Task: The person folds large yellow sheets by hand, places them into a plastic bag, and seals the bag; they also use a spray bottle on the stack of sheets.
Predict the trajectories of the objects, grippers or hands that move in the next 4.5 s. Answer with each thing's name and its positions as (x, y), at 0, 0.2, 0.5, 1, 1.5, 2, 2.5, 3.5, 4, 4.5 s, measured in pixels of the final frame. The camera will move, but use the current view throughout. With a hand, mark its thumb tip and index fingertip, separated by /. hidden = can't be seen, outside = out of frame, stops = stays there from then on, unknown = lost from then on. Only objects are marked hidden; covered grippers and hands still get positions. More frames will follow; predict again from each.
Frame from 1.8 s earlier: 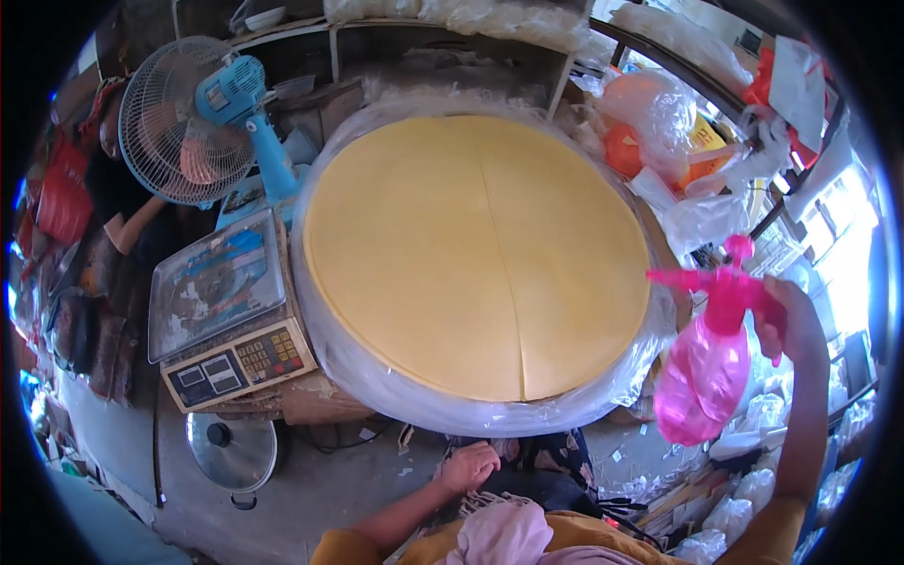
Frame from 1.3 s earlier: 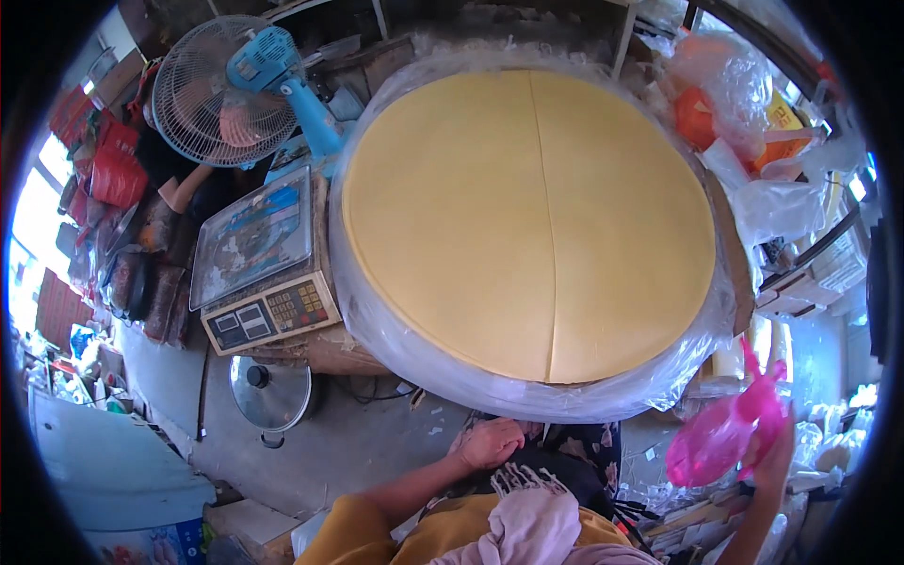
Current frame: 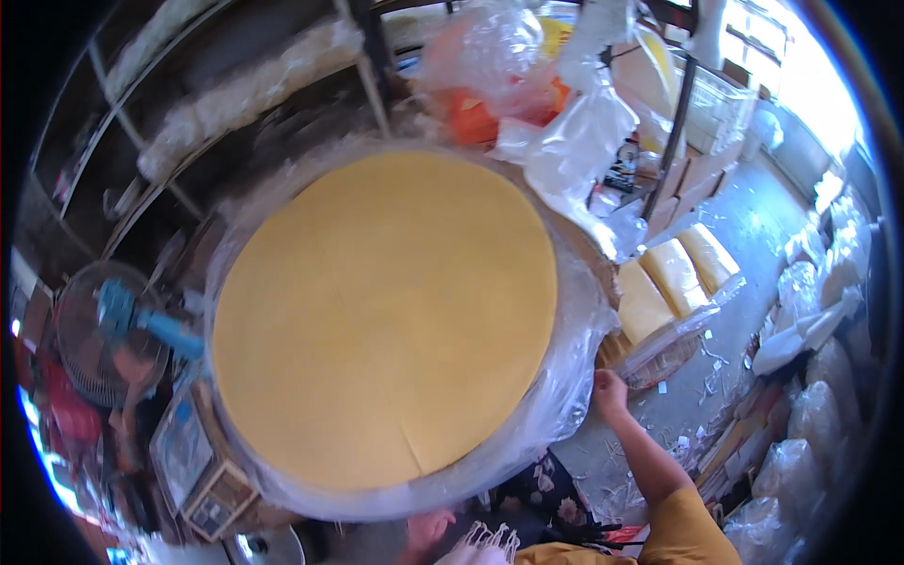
large half-round yellow sheet: (304, 336) (304, 336) (304, 336) (304, 361) (302, 357) (305, 323) (304, 305) (368, 328) (383, 328) (391, 333)
left hand: (444, 521)/(449, 519) (430, 516)/(436, 515) (329, 472)/(324, 463) (321, 474)/(313, 467) (305, 442)/(307, 452) (356, 412)/(340, 393) (429, 423)/(414, 393) (347, 414)/(350, 407) (352, 378)/(334, 350) (374, 374)/(356, 352)
right hand: (589, 380)/(588, 373) (606, 378)/(602, 369) (495, 482)/(479, 480) (482, 516)/(469, 518) (409, 497)/(397, 483) (327, 361)/(333, 355) (276, 315)/(279, 310) (465, 385)/(440, 371) (442, 329)/(458, 327) (408, 370)/(392, 347)

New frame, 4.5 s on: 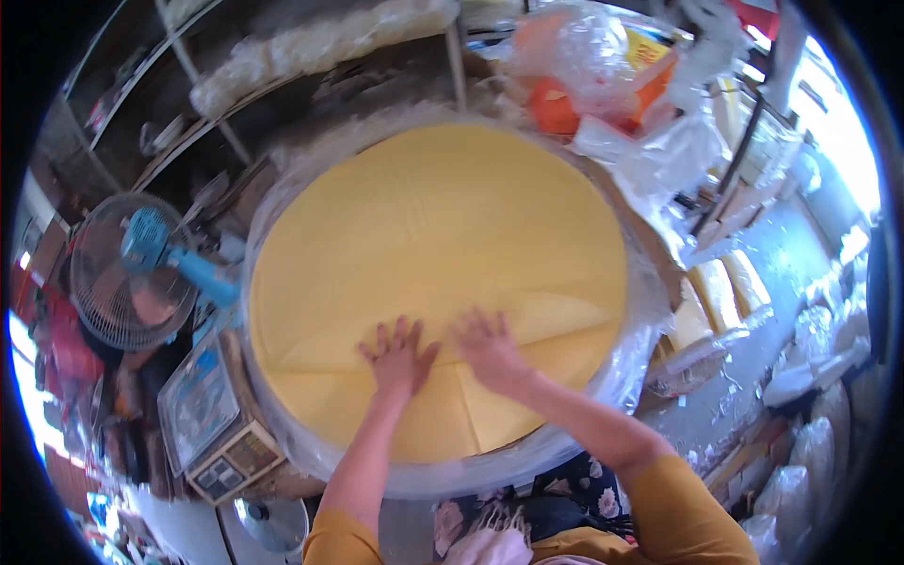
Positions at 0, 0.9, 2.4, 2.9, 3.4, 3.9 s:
large half-round yellow sheet: (441, 311) (439, 310) (434, 310) (436, 310) (432, 310) (455, 282)
left hand: (431, 348)/(413, 324) (329, 313)/(324, 286) (402, 303)/(392, 269) (409, 302)/(393, 271) (319, 311)/(298, 294) (403, 314)/(409, 290)
right hand: (467, 348)/(455, 323) (555, 251)/(547, 227) (591, 263)/(563, 245) (460, 290)/(446, 272) (567, 246)/(557, 228) (587, 314)/(596, 313)

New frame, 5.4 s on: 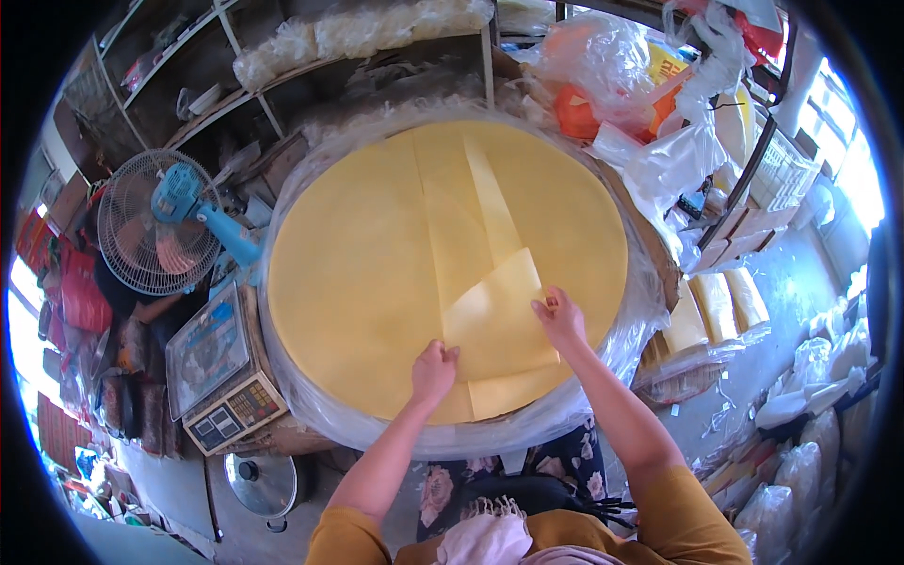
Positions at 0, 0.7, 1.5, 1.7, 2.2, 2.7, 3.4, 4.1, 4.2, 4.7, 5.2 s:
large half-round yellow sheet: (480, 275) (481, 269) (482, 265) (486, 259) (481, 272) (493, 300) (489, 296) (489, 294) (493, 307) (493, 305) (493, 292)
left hand: (456, 349)/(443, 354) (453, 352)/(439, 358) (500, 359)/(484, 326) (491, 347)/(475, 320) (429, 240)/(421, 238) (430, 259)/(437, 256) (484, 341)/(476, 313) (450, 371)/(466, 341) (445, 381)/(467, 353) (439, 353)/(443, 339) (484, 296)/(465, 262)
right hand: (532, 306)/(548, 293) (520, 290)/(526, 279) (505, 325)/(517, 293) (516, 306)/(520, 280) (503, 235)/(509, 230) (519, 232)/(511, 226) (527, 318)/(539, 285) (532, 324)/(509, 306) (543, 340)/(516, 326) (540, 332)/(539, 324) (534, 308)/(548, 305)

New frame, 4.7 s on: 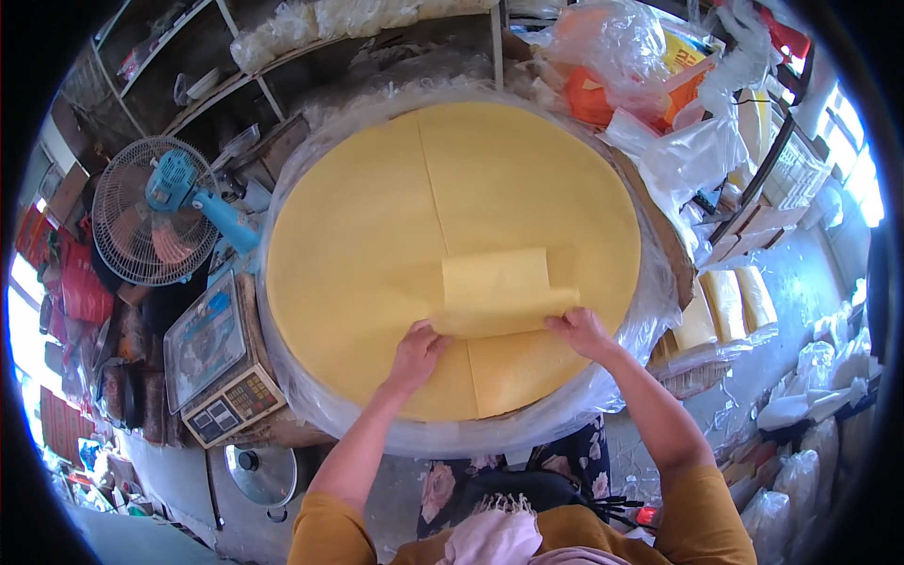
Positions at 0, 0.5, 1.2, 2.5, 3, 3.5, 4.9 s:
large half-round yellow sheet: (501, 297) (502, 282) (501, 290) (204, 353) stops
left hand: (444, 344)/(448, 330) (491, 285)/(472, 248) (501, 290)/(482, 256) (341, 391)/(344, 370) (422, 452)/(431, 436) (424, 451)/(436, 436) (446, 392)/(450, 388)
right hand: (548, 324)/(548, 315) (543, 299)/(557, 295) (519, 291)/(523, 259) (480, 400)/(480, 397) (465, 414)/(469, 406) (463, 412)/(469, 407) (500, 405)/(495, 375)

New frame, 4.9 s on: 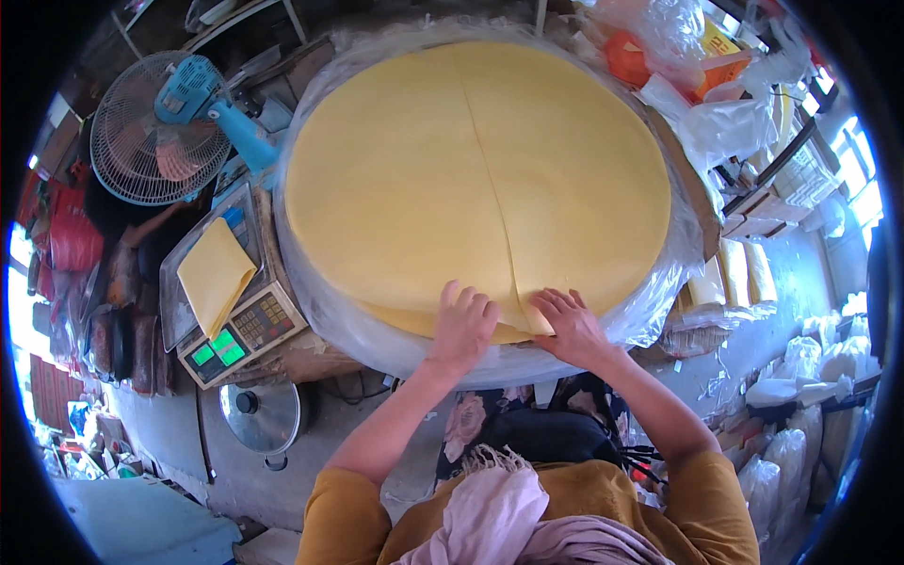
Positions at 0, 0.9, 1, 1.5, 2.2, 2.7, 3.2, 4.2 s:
large half-round yellow sheet: (395, 191) (392, 169) (392, 161) (409, 127) (396, 127) (396, 11) (446, 210) (535, 21)
left hand: (485, 317)/(490, 313) (427, 280)/(426, 282) (425, 235)/(424, 238) (439, 175)/(444, 177) (285, 157)/(282, 151) (245, 24)/(235, 24) (390, 302)/(396, 292) (454, 215)/(452, 180)
right hand: (538, 334)/(537, 302) (539, 334)/(534, 318) (539, 335)/(536, 321) (514, 288)/(512, 239) (469, 102)/(466, 100) outside (655, 268)/(651, 270) unknown

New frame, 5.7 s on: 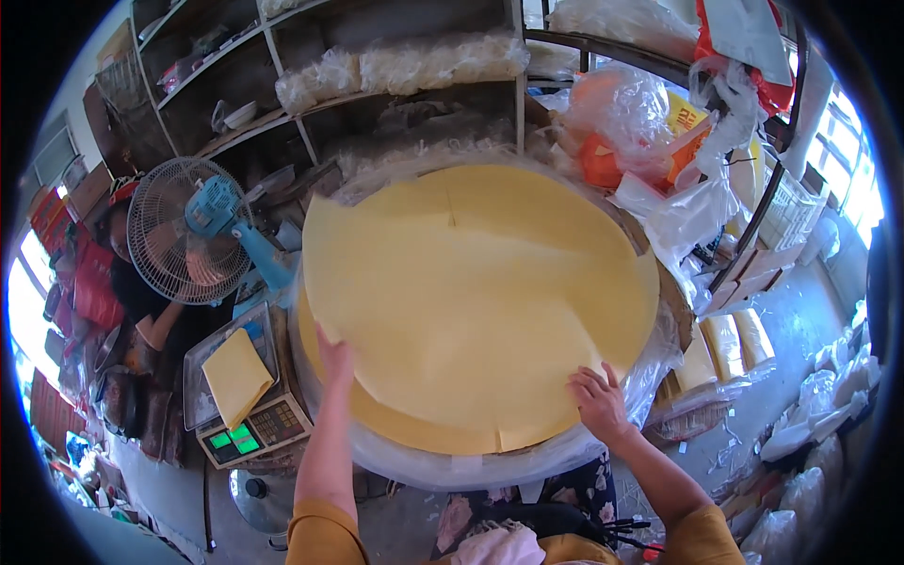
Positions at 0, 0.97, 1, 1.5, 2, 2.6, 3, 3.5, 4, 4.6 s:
large half-round yellow sheet: (459, 318) (471, 327) (475, 331) (478, 324) (484, 325) (479, 323) (477, 334) (477, 321) (481, 337) (483, 336)
left hand: (345, 338)/(319, 316) (394, 350)/(383, 327) (403, 347)/(389, 321) (464, 358)/(448, 333) (461, 365)/(446, 340) (367, 339)/(358, 323) (394, 290)/(394, 267) (367, 276)/(368, 270) (375, 319)/(380, 302) (464, 330)/(457, 300)
right hand: (582, 396)/(574, 386) (591, 359)/(596, 359) (589, 355)/(596, 356) (589, 352)/(590, 344) (493, 370)/(491, 349) (598, 324)/(594, 304) (600, 288)/(597, 262) (626, 285)/(614, 269) (623, 311)/(599, 298) (527, 314)/(514, 292)

